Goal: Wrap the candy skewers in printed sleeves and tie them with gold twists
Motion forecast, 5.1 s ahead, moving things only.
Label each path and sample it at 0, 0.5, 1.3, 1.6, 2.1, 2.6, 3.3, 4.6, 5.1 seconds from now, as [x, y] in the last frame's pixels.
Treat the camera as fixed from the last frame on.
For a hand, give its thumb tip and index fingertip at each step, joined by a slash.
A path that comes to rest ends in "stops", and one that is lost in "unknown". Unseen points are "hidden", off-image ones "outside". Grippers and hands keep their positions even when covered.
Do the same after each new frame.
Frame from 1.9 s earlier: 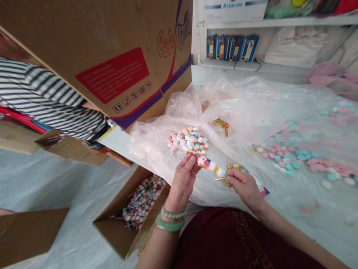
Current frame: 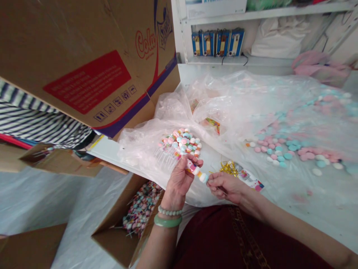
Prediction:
left hand: [186, 155]/[192, 158] [187, 154]/[193, 159] [182, 154]/[187, 154] [183, 154]/[189, 155] [181, 154]/[187, 154] [180, 154]/[186, 153] [190, 156]/[194, 156] [194, 157]/[199, 160] [191, 154]/[192, 154]
right hand: [209, 186]/[213, 185] [205, 181]/[209, 181] [211, 174]/[211, 179] [210, 176]/[211, 177] [209, 180]/[211, 180] [212, 178]/[217, 178] [212, 177]/[213, 179] [208, 181]/[210, 181] [209, 179]/[208, 179]

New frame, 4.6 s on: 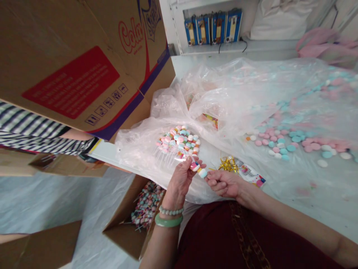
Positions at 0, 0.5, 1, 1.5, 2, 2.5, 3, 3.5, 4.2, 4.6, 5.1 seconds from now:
pastel candy skewer with yellow band: [197, 167] [194, 165] [196, 164] [193, 166] [192, 169] [195, 165] [190, 162] [195, 159] [196, 168] [201, 169] [208, 155]
printed clear sleeve: [193, 164] [189, 161] [192, 161] [186, 162] [185, 166] [193, 163] [191, 162] [201, 162] [197, 169] [200, 168] [208, 151]
left hand: [191, 156]/[196, 158] [188, 153]/[189, 153] [190, 156]/[194, 155] [179, 151]/[184, 152] [175, 153]/[184, 154] [187, 152]/[193, 155] [192, 155]/[191, 156] [204, 161]/[204, 157] [197, 158]/[203, 158] [201, 164]/[207, 158] [213, 165]/[217, 173]
right hand: [206, 179]/[209, 179] [208, 177]/[207, 177] [205, 174]/[206, 177] [207, 175]/[207, 176] [208, 176]/[211, 178] [204, 173]/[206, 179] [208, 174]/[210, 179] [209, 170]/[203, 160] [205, 173]/[200, 167] [201, 167]/[205, 174] [205, 157]/[205, 156]

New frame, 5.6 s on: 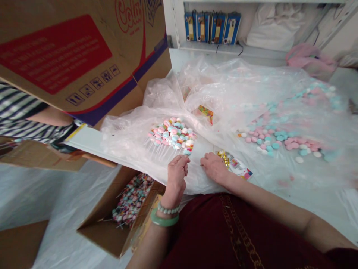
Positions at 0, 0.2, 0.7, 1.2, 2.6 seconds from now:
pastel candy skewer with yellow band: [189, 148] [184, 148] [193, 144] [202, 144] [208, 146]
printed clear sleeve: [189, 146] [184, 145] [193, 142] [203, 142] [209, 143]
single gold twist tie: hidden hidden [220, 152] [208, 156] [205, 155]
bunch of gold twist ties: [223, 158] [218, 163] [219, 161] [221, 165] [221, 165]
left hand: [187, 156]/[188, 162] [189, 157]/[189, 161] [196, 154]/[196, 158] [204, 155]/[205, 161] [206, 155]/[204, 164]
right hand: [205, 164]/[204, 167] [205, 160]/[203, 162] [221, 151]/[220, 151] [218, 158]/[218, 157] [208, 158]/[204, 155]

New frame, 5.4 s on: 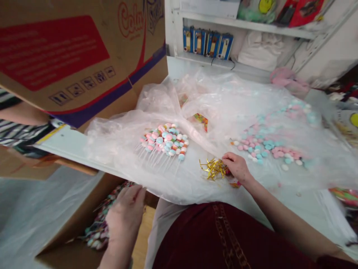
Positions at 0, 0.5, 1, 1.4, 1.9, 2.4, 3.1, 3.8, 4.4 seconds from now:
bunch of gold twist ties: [214, 169] [216, 163] [208, 161] [207, 166] stops
stack of printed sleeves: [233, 180] [232, 173] [234, 165] [237, 165] [243, 159] [227, 163] stops
pastel candy skewer with orange bands: [183, 149] [183, 149] [183, 149] [183, 149] [183, 149] [183, 149] [194, 152] [193, 162] [193, 161]
printed clear sleeve: hidden hidden hidden hidden [237, 172] [197, 178] [176, 176] [171, 156] [171, 156]
left hand: [141, 189]/[141, 189] [223, 182]/[227, 173] [217, 176]/[222, 174] [231, 186]/[233, 182] [232, 175]/[230, 172] [192, 169]/[194, 169] [175, 165]/[175, 167] [161, 153]/[163, 150] [161, 156]/[164, 155]
right hand: [224, 160]/[221, 162] [233, 175]/[232, 170] [241, 169]/[240, 167] [242, 170]/[240, 172] [242, 165]/[244, 170] [197, 169]/[198, 174] [208, 164]/[207, 164] [216, 175]/[215, 182] [214, 174]/[216, 181]

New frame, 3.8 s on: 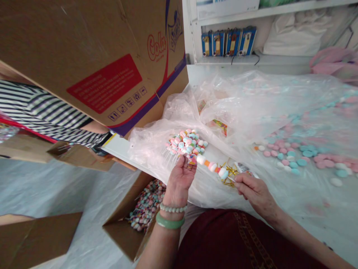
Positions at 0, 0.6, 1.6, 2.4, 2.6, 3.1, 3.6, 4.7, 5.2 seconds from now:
pastel candy skewer with orange bands: [212, 167] [212, 166] [213, 171] [206, 167] [204, 167] [202, 166] [200, 166] [200, 169] [199, 170]
printed clear sleeve: [191, 160] [192, 160] [198, 166] [198, 160] [196, 160] [195, 160] [196, 160] [193, 163] [193, 164]
left hand: [183, 156]/[184, 154] [183, 160]/[185, 159] [193, 161]/[195, 160] [199, 159]/[201, 160] [194, 159]/[194, 153] [193, 155]/[193, 152] [192, 154]/[195, 153] [189, 153]/[194, 154] [189, 155]/[194, 156]
right hand: [236, 183]/[235, 190] [234, 182]/[236, 189] [236, 181]/[233, 185] [223, 184]/[222, 189] [223, 183]/[222, 187] [217, 182]/[219, 184] [215, 182]/[215, 183] [213, 181]/[214, 183] [210, 182]/[210, 185]

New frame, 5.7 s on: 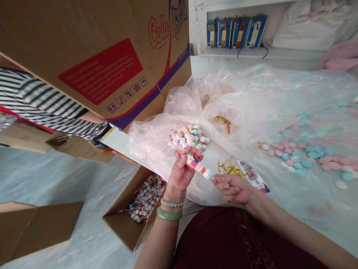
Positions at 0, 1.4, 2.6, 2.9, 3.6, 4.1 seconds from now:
pastel candy skewer with orange bands: [200, 167] [199, 169] [210, 166] stops
printed clear sleeve: [192, 161] [191, 164] [203, 161] stops
left hand: [186, 153]/[190, 149] [182, 147]/[186, 142] [199, 152]/[202, 152] [198, 151]/[203, 152] [201, 153]/[199, 151] [199, 153]/[200, 151]
right hand: [214, 180]/[217, 183] [213, 181]/[217, 186] [223, 179]/[226, 181] [218, 177]/[223, 183] [220, 178]/[224, 179] [218, 178]/[221, 186]

